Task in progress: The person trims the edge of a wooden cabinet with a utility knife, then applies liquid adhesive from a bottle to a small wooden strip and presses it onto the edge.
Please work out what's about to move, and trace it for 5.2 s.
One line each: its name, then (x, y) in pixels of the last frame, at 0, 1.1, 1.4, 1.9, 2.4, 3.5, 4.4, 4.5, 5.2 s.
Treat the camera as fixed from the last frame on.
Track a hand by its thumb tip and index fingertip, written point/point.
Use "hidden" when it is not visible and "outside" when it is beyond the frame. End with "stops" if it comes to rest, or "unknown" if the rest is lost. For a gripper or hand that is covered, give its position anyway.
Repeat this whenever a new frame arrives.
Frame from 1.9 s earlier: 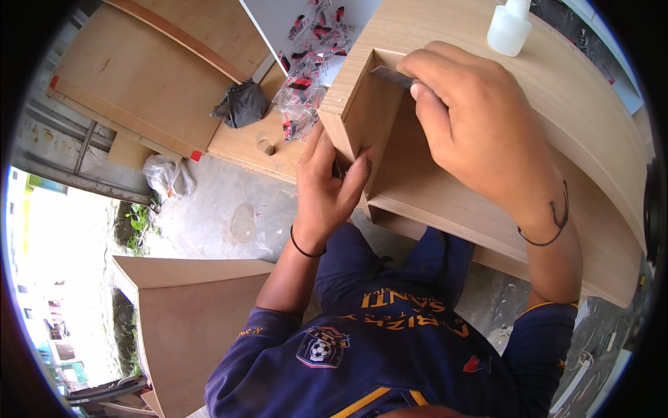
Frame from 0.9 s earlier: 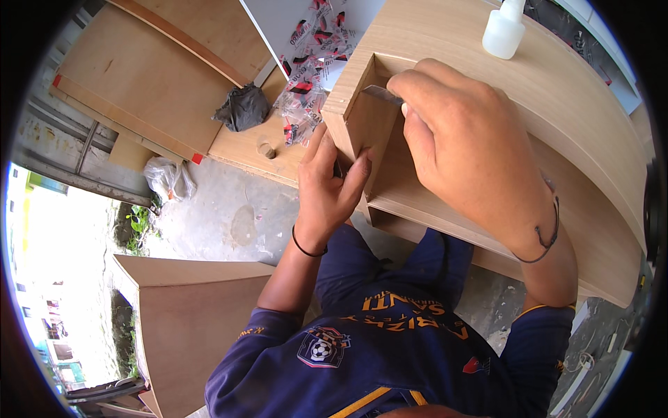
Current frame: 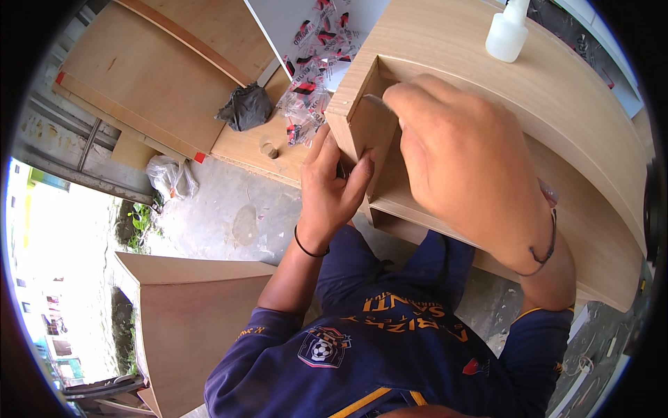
red utility knife: (376, 100) (379, 115) (341, 177) (424, 217) (406, 283) (395, 263) stops
small wooden veneer strip: hidden hidden hidden hidden hidden (273, 208) (302, 100) (309, 97) (316, 90)
left hand: (368, 157)/(356, 127) (369, 157)/(357, 128) (369, 159)/(358, 126) (348, 123)/(330, 107) (331, 115)/(318, 106) (244, 178)/(238, 155) (342, 58)/(325, 36) (343, 58)/(320, 45) (337, 57)/(311, 58)
right hand: (422, 132)/(402, 112) (420, 139)/(402, 120) (399, 194)/(380, 176) (432, 221)/(427, 211) (400, 258)/(394, 257) (390, 254)/(387, 257) stops

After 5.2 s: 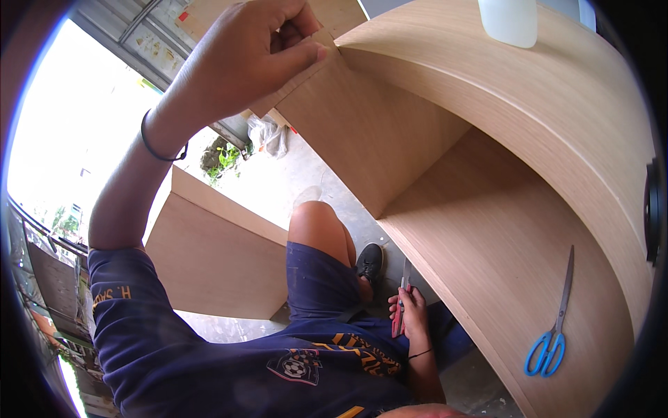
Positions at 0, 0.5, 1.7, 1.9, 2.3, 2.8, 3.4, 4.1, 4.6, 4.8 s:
red utility knife: (401, 301) (400, 301) (401, 299) (401, 299) (401, 298) (400, 298) (392, 293) (503, 294) (513, 280) (517, 275)
small wooden veneer strip: (295, 80) (315, 47) (308, 50) (312, 48) (313, 49) (297, 65) (299, 73) (305, 70) (300, 72) (300, 72)
left hand: (319, 52)/(296, 52) (322, 46)/(300, 45) (320, 64)/(286, 68) (322, 60)/(283, 59) (308, 65)/(281, 68) (285, 90)/(284, 89) (308, 100)/(309, 96) (289, 84)/(297, 89) (298, 88)/(289, 79) (306, 88)/(294, 76)

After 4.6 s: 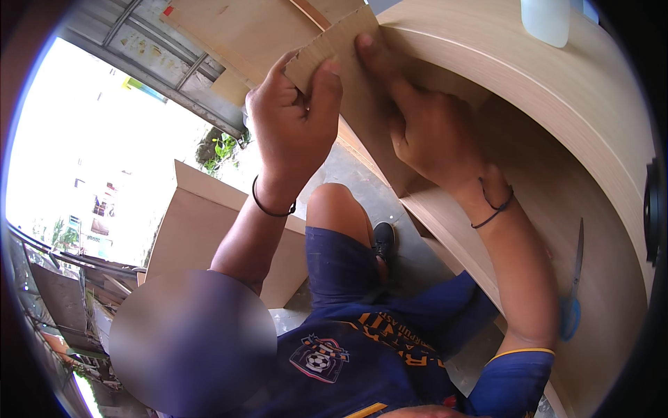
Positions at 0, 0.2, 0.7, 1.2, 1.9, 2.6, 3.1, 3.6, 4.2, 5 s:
red utility knife: (503, 224) (486, 208) stops
small wooden veneer strip: (329, 49) (331, 48) (330, 47) (333, 48) (332, 48) (327, 53) (338, 53) (349, 61) (382, 66) (382, 66)
white plastic glue bottle: (546, 20) (546, 20) (546, 20) (546, 20) (546, 20) (546, 20) (546, 20) (546, 20) (585, 42) (456, 240)
left hand: (330, 66)/(316, 57) (339, 66)/(322, 54) (335, 66)/(319, 53) (335, 68)/(322, 58) (339, 72)/(341, 72) (345, 69)/(348, 67) (366, 94)/(358, 78) (392, 113)/(379, 88) (424, 143)/(400, 89) (327, 227)/(356, 187)
right hand: (399, 113)/(364, 41) (396, 116)/(365, 48) (394, 120)/(360, 44) (392, 129)/(377, 44) (422, 121)/(386, 42) (425, 119)/(388, 42) (433, 115)/(395, 56) (451, 136)/(421, 81) unknown

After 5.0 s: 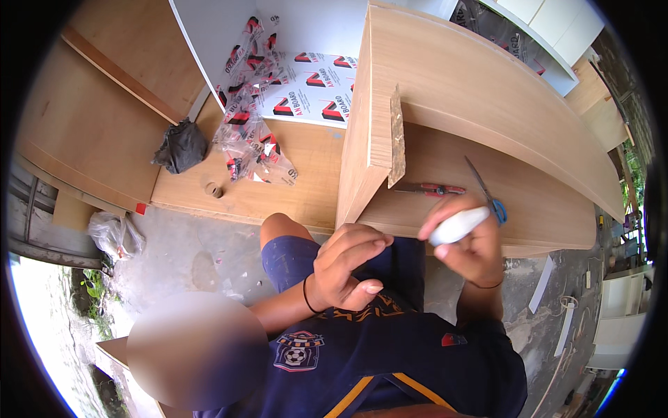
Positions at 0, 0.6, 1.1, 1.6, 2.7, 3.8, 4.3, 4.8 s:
small wooden veneer strip: (397, 138) (397, 138) (397, 138) (397, 138) (397, 138) (398, 150) (320, 235) (355, 256)
white plastic glue bottle: (459, 226) (390, 252) (384, 249) (371, 262) (395, 255) (395, 251) (395, 247) (403, 240)
left hand: (381, 285)/(381, 242) (393, 234)/(403, 233) (379, 223)/(392, 235) (366, 224)/(371, 251) (372, 216)/(369, 204) (382, 183)/(393, 184) (300, 259)/(305, 254) (332, 277)/(337, 262)
right hand: (439, 249)/(437, 219) (382, 265)/(375, 237) (379, 262)/(381, 231) (371, 279)/(363, 263) (390, 266)/(392, 258) (391, 263)/(391, 254) (400, 261)/(394, 241) (411, 254)/(396, 233)

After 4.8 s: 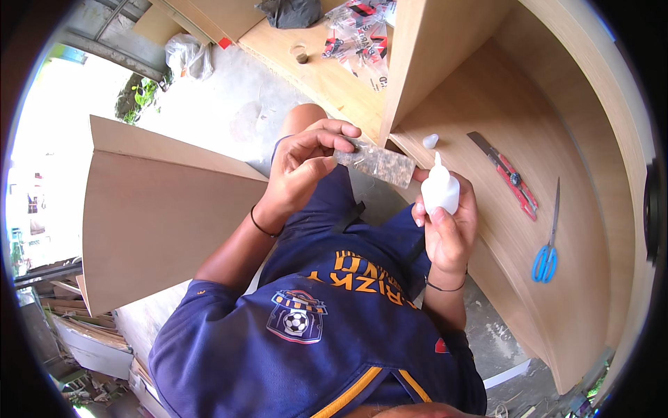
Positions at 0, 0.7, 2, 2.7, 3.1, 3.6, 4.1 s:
small wooden veneer strip: (375, 163) (377, 159) (361, 148) (355, 141) (358, 139) (373, 179) (371, 184)
white plastic glue bottle: (439, 190) (394, 185) (405, 190) stops
left hand: (331, 164)/(349, 150) (371, 154)/(364, 141) (364, 148)/(365, 141) (358, 144)/(361, 140) (358, 138)/(364, 133) (385, 188)/(371, 193) (382, 196)/(387, 195)
right hand: (436, 208)/(438, 173) (383, 199)/(394, 170) (395, 201)/(404, 175) (398, 200)/(405, 173) (397, 198)/(405, 172) (399, 202)/(406, 173) (398, 200)/(400, 174)

